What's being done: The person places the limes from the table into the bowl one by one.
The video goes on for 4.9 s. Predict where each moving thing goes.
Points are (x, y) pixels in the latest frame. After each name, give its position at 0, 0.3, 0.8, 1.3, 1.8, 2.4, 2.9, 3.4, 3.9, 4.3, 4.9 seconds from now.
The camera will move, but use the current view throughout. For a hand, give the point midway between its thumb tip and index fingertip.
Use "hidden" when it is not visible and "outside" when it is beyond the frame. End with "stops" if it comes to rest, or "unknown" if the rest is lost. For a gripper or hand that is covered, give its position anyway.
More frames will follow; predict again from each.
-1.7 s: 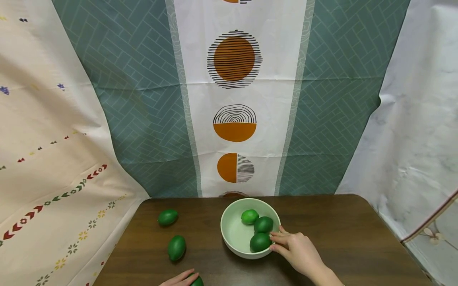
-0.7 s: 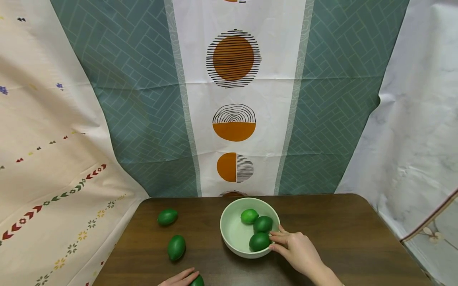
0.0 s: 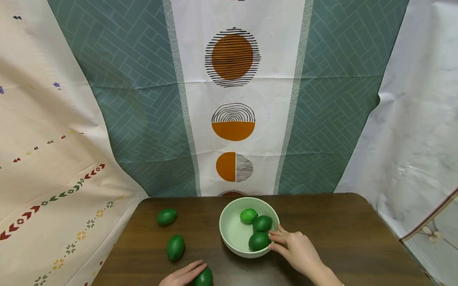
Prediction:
dark green lime: (203, 278) (207, 277) (210, 273) (215, 266) (219, 260) (224, 254) (227, 243) (228, 239) (233, 237) (236, 235) (240, 233)
left hand: (202, 278) (206, 277) (211, 274) (217, 267) (221, 262) (226, 256) (229, 245) (231, 241) (235, 238) (238, 236) (242, 234)

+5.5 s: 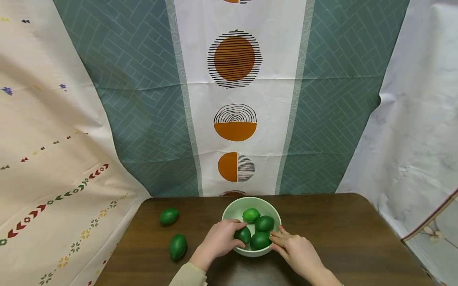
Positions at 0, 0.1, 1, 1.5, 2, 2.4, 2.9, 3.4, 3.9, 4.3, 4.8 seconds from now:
left hand: (245, 236) (245, 237) (244, 241) (244, 241) (245, 241) (246, 239) (246, 235) (242, 224) (230, 231) (207, 241) (180, 247)

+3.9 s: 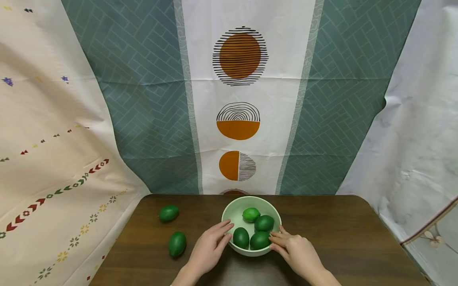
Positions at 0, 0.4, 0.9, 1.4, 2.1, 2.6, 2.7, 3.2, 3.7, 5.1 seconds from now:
left hand: (231, 230) (207, 239) (180, 245) (176, 244) (179, 243) (180, 244) (180, 244) (179, 244) (179, 244) (187, 239)

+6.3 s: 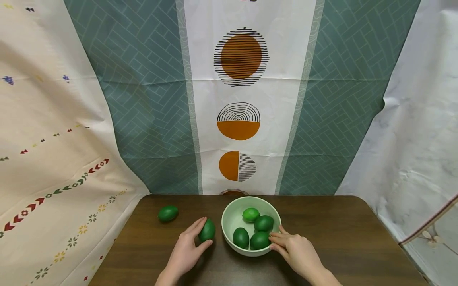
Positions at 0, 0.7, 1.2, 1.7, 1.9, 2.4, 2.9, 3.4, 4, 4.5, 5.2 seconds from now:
dark green lime: (207, 230) (217, 225) (229, 219) (235, 218) (235, 219) (236, 220) stops
left hand: (207, 230) (218, 224) (230, 218) (237, 217) stops

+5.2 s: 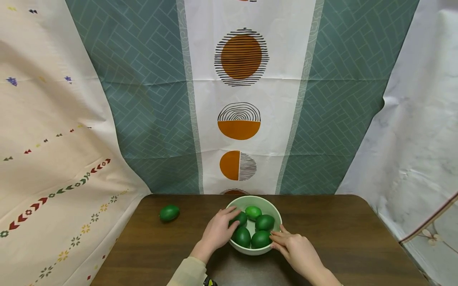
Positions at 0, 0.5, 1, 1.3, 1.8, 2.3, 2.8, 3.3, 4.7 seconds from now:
left hand: (238, 217) (235, 218) (225, 215) (218, 215) (206, 216) (196, 217) (187, 216) (179, 214) (172, 211)

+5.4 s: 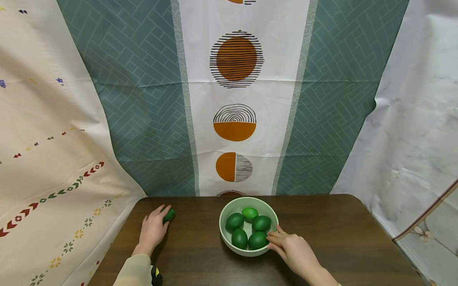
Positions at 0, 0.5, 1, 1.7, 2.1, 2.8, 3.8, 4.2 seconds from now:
dark green lime: (167, 215) (166, 216) (174, 215) (190, 214) (200, 213) (210, 213) (242, 219) (251, 222)
left hand: (167, 215) (166, 215) (175, 215) (191, 214) (201, 213) (211, 212) (243, 217) (252, 219)

